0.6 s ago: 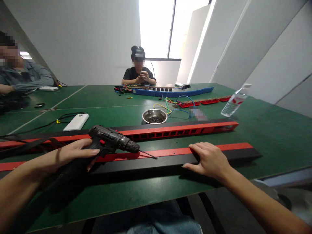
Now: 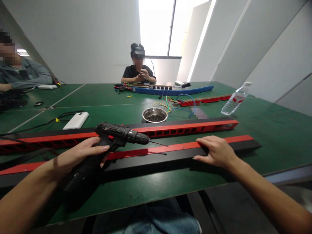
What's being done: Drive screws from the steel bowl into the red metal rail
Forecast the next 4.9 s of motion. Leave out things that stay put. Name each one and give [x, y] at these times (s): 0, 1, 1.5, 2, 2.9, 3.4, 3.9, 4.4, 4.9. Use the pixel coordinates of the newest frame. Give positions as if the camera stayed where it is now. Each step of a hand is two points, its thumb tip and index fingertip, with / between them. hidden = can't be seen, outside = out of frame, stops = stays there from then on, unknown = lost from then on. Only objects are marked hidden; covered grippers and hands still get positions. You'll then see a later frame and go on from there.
black cordless drill: [108, 141] [123, 137] [131, 135] [126, 133] [126, 134] [125, 134] [124, 134] [125, 135] [122, 133]
left hand: [112, 147]/[110, 149] [130, 142]/[130, 145] [139, 139]/[138, 145] [135, 141]/[135, 146] [135, 141]/[133, 144] [134, 141]/[132, 143] [133, 142]/[132, 143] [134, 142]/[133, 144] [131, 138]/[131, 143]
right hand: [193, 156]/[196, 143] [210, 152]/[209, 141] [203, 136]/[206, 141] [174, 140]/[178, 143] [178, 140]/[178, 144] [174, 126]/[176, 129] [181, 118]/[181, 121] [181, 118]/[182, 122] [150, 169]/[157, 152]

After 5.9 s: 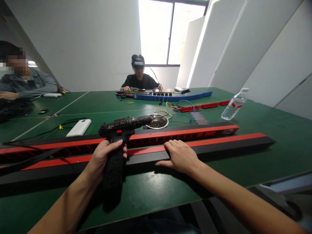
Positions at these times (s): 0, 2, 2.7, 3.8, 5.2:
black cordless drill: [117, 135] [166, 109] [170, 107] [132, 125] [109, 132]
left hand: [126, 142]/[126, 144] [160, 120]/[157, 105] [160, 114]/[154, 100] [136, 142]/[136, 127] [116, 136]/[117, 138]
right hand: [156, 166]/[166, 152] [177, 145]/[173, 143] [174, 150]/[168, 148] [172, 148]/[171, 148] [152, 158]/[163, 151]

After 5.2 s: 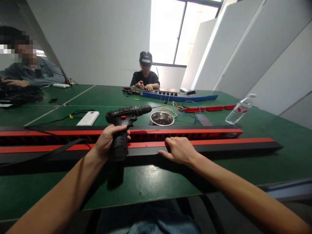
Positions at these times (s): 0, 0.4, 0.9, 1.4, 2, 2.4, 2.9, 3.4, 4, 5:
black cordless drill: [122, 124] [125, 124] [129, 125] [129, 125] [130, 125] [131, 125] [135, 127] stops
red and black metal rail: [146, 150] [154, 149] [159, 148] stops
small screw: hidden hidden hidden hidden hidden [168, 115] [175, 118] [179, 117] stops
left hand: [128, 128]/[130, 129] [130, 128]/[132, 130] [133, 130]/[136, 131] [132, 130]/[136, 132] [133, 132]/[136, 132] [134, 132]/[135, 133] [139, 135]/[138, 135] stops
right hand: [159, 152]/[168, 147] [181, 147]/[187, 145] [167, 123]/[167, 124] [160, 123]/[160, 122] [163, 117]/[163, 120] [167, 115]/[167, 120] [176, 119]/[174, 121] [180, 117]/[182, 121] [179, 118]/[181, 122] [178, 118]/[181, 125]

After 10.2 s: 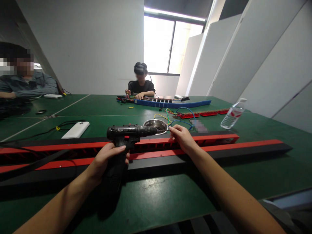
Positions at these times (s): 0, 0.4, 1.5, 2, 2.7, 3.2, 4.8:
black cordless drill: [123, 140] [123, 140] [123, 141] [123, 141] [123, 140] [115, 125] [159, 111]
small screw: [169, 128] [169, 128] [169, 129] [169, 129] [169, 128] [166, 138] [160, 156]
left hand: [128, 147]/[127, 148] [128, 147]/[127, 148] [128, 147]/[127, 148] [128, 148]/[126, 148] [132, 149]/[128, 151] [115, 143]/[114, 135] [153, 117]/[145, 104]
right hand: [168, 127]/[174, 133] [168, 127]/[174, 134] [168, 128]/[173, 134] [168, 128]/[172, 134] [169, 126]/[173, 133] [167, 139]/[165, 142] [158, 171]/[160, 152]

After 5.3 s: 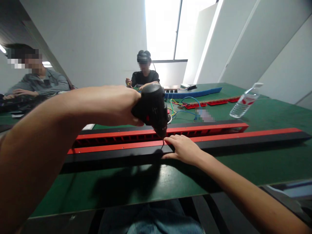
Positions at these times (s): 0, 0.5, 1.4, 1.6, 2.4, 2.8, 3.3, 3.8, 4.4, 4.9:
small screw: hidden hidden hidden hidden hidden [160, 114] [167, 117] [166, 119] stops
right hand: [163, 159]/[164, 143] [186, 156]/[182, 139] [165, 114]/[168, 122] [164, 113]/[165, 118] [159, 120]/[161, 120] [159, 115]/[161, 118] [166, 116]/[166, 122] [166, 118]/[168, 125] stops

